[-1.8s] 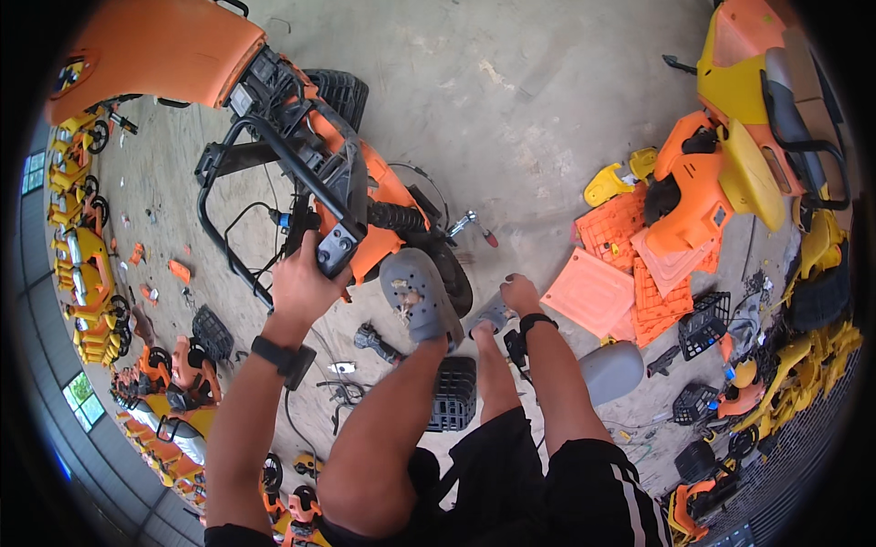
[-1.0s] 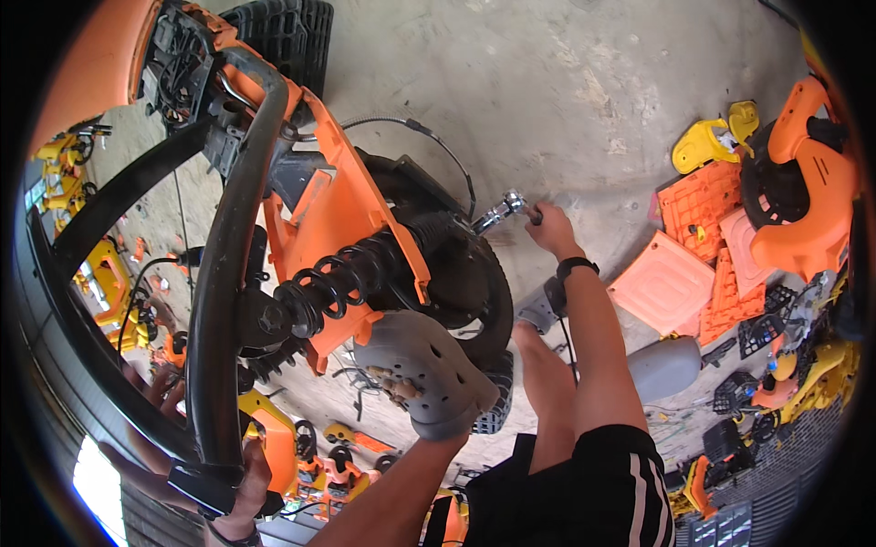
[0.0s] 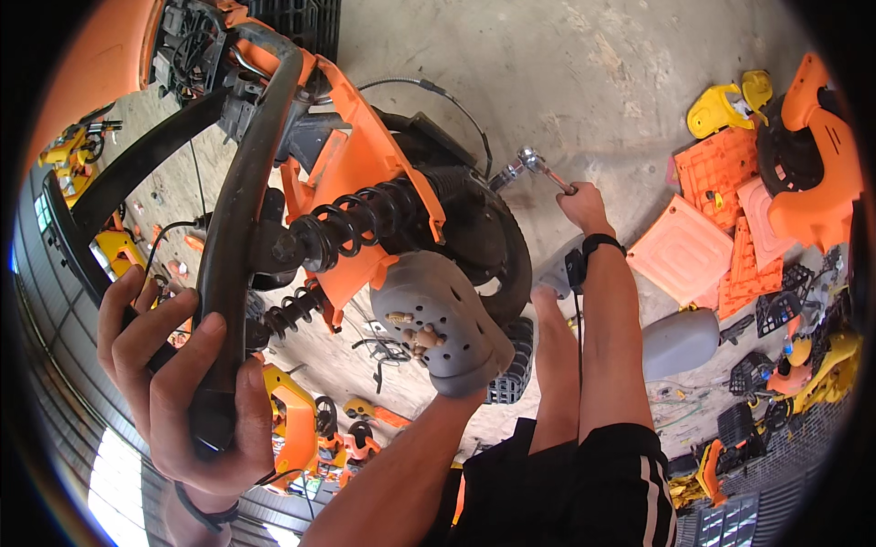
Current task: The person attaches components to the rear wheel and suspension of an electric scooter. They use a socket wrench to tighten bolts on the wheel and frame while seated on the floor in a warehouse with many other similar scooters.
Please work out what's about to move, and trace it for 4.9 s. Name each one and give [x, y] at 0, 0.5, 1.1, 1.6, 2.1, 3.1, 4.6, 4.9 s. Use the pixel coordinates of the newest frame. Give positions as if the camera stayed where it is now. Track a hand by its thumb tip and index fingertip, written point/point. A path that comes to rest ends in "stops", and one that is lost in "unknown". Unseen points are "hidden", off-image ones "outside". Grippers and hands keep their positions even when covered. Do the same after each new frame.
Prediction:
chrome ratchet socket wrench with red and black grip: [552, 175] [572, 186] [565, 181] [556, 181] [554, 183] [551, 187] [562, 197] [568, 196]
left hand: [230, 370]/[208, 323] [243, 351]/[209, 318] [131, 281]/[117, 272] [140, 308]/[106, 296] [130, 294]/[103, 292] [134, 263]/[125, 250] [282, 406]/[227, 371] [281, 396]/[238, 361]
right hand: [561, 195]/[568, 197] [585, 217]/[591, 220] [573, 211]/[586, 219] [572, 213]/[580, 219] [578, 219]/[588, 221] [564, 218]/[570, 217] [576, 230]/[586, 233] [581, 228]/[591, 233]

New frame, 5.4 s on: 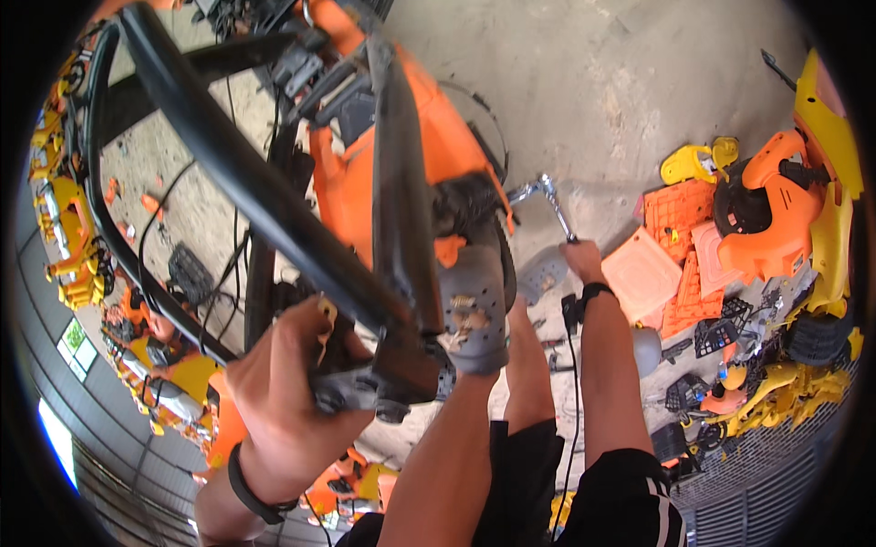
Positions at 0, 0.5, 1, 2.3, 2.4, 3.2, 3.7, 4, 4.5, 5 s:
chrome ratchet socket wrench with red and black grip: [561, 217] [564, 198] [551, 208] [555, 198] [551, 205] [559, 214] [543, 211] stops
left hand: [352, 360]/[327, 308] [359, 351]/[301, 304] [371, 366]/[334, 346] [394, 356]/[360, 316] [389, 353]/[351, 310] [366, 319]/[335, 288] [373, 346]/[318, 321] [370, 342]/[326, 330] [359, 343]/[319, 327] [374, 340]/[328, 322]
right hand: [565, 247]/[569, 250] [564, 247]/[569, 247] [557, 242]/[560, 248] [561, 238]/[566, 245] [560, 241]/[565, 246] [580, 231]/[579, 245] [566, 228]/[556, 252] [566, 241]/[566, 248] [564, 242]/[562, 250] [571, 233]/[560, 252]

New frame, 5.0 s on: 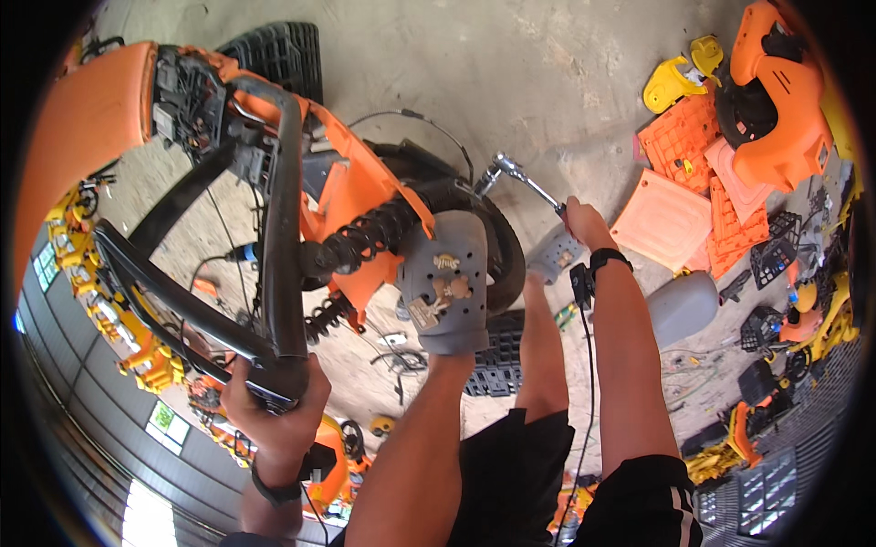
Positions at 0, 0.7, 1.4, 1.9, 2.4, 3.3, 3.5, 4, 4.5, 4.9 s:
left hand: [321, 361]/[286, 353] [311, 350]/[285, 351] [328, 350]/[294, 345] [321, 345]/[288, 344] [322, 349]/[281, 347] [319, 349]/[278, 344] [312, 350]/[272, 341] [315, 345]/[276, 346] [304, 350]/[271, 344] [314, 337]/[281, 338]
right hand: [570, 203]/[567, 225] [561, 205]/[557, 231] [553, 216]/[559, 213] [554, 223]/[565, 224] [561, 223]/[568, 223] [570, 198]/[567, 223] [564, 202]/[563, 224] stops

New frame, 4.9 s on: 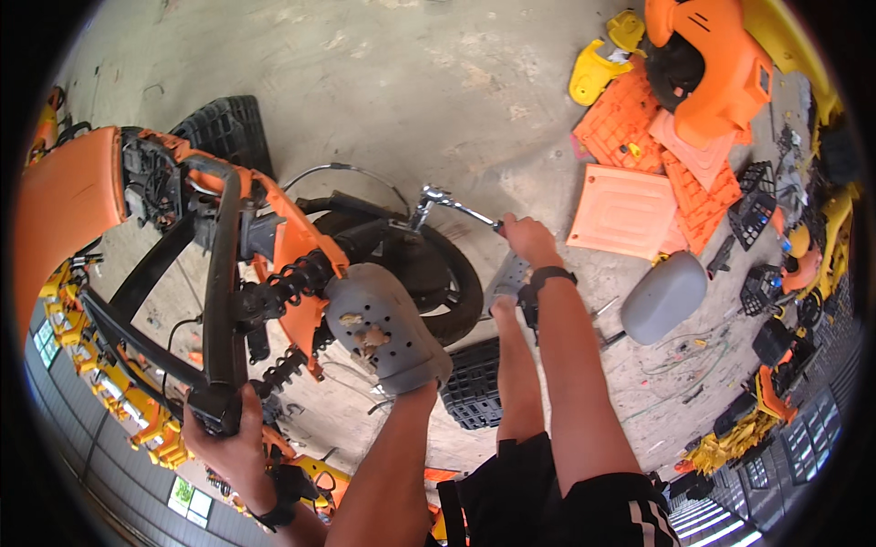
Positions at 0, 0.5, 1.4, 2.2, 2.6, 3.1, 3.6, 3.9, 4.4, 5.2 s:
chrome ratchet socket wrench with red and black grip: [476, 215] [477, 216] [488, 216] [471, 209] [476, 209] [475, 206] [500, 182] [496, 225] [490, 221] [504, 437]
left hand: [251, 382]/[228, 387] [251, 389]/[233, 392] [262, 394]/[237, 393] [245, 382]/[223, 382] [251, 381]/[228, 386] [246, 380]/[222, 377] [237, 375]/[218, 374] [251, 369]/[225, 364] [263, 362]/[221, 353] [291, 360]/[253, 335]
right hand: [504, 227]/[513, 229] [502, 229]/[512, 233] [516, 227]/[524, 232] [500, 223]/[511, 223] [500, 214]/[513, 238] [500, 228]/[508, 229] [514, 223]/[524, 234] [501, 268]/[508, 277] [494, 268]/[507, 272] [504, 480]/[520, 474]

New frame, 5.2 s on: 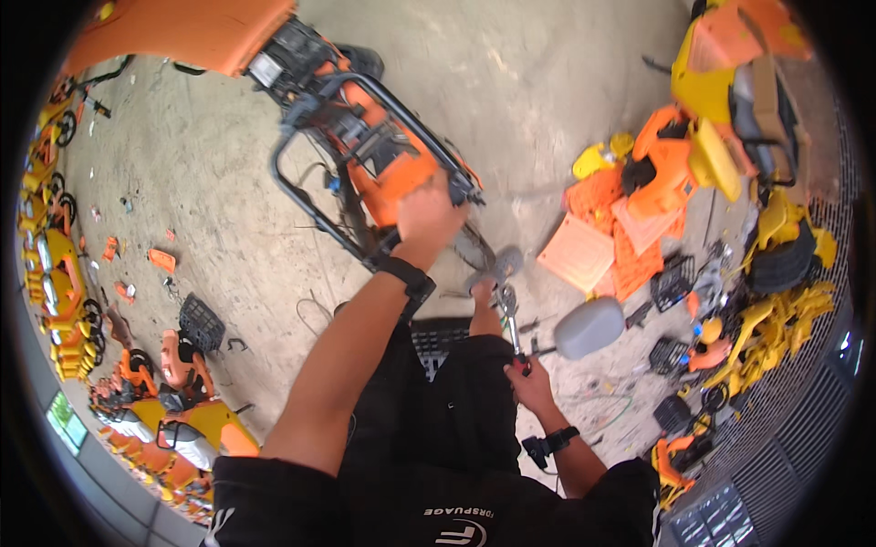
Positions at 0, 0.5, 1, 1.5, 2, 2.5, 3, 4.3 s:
chrome ratchet socket wrench with red and black grip: [513, 332] [450, 348] [445, 361] [441, 305] [444, 307] [433, 279] [422, 266] [428, 264]
left hand: [465, 205]/[440, 185] [421, 352]/[425, 357] [415, 343]/[423, 346] [445, 301]/[441, 300] [460, 304]/[458, 306] [453, 289]/[452, 287] [442, 282]/[436, 275] [445, 279]/[439, 276]
right hand: [507, 368]/[515, 370] [472, 390]/[479, 363] [452, 266]/[443, 236] [465, 117]/[475, 96] [401, 187]/[408, 181] [402, 182]/[417, 186] [387, 194]/[410, 194] [394, 194]/[418, 195]

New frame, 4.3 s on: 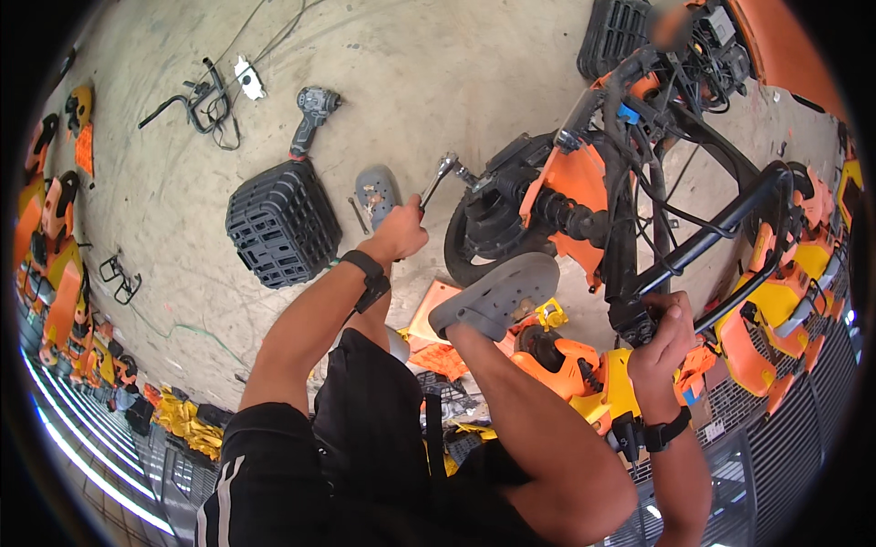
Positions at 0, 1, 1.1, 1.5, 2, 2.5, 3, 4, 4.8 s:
chrome ratchet socket wrench with red and black grip: [431, 191] [437, 197] [437, 195] [434, 191] [450, 197] [448, 185] [450, 168] [451, 178] [446, 176]
left hand: [419, 225]/[417, 211] [438, 229]/[426, 212] [433, 228]/[423, 213] [430, 221]/[422, 210] [462, 203]/[458, 205] [466, 178]/[461, 179] [469, 193]/[459, 191] [449, 192]/[438, 194] [453, 192]/[441, 183]
right hand: [678, 305]/[650, 303] [676, 304]/[648, 304] [675, 304]/[646, 305] [675, 303]/[648, 299] [667, 305]/[647, 301] [661, 306]/[644, 302] [661, 303]/[643, 300] [659, 306]/[647, 305] [645, 301]/[636, 300]

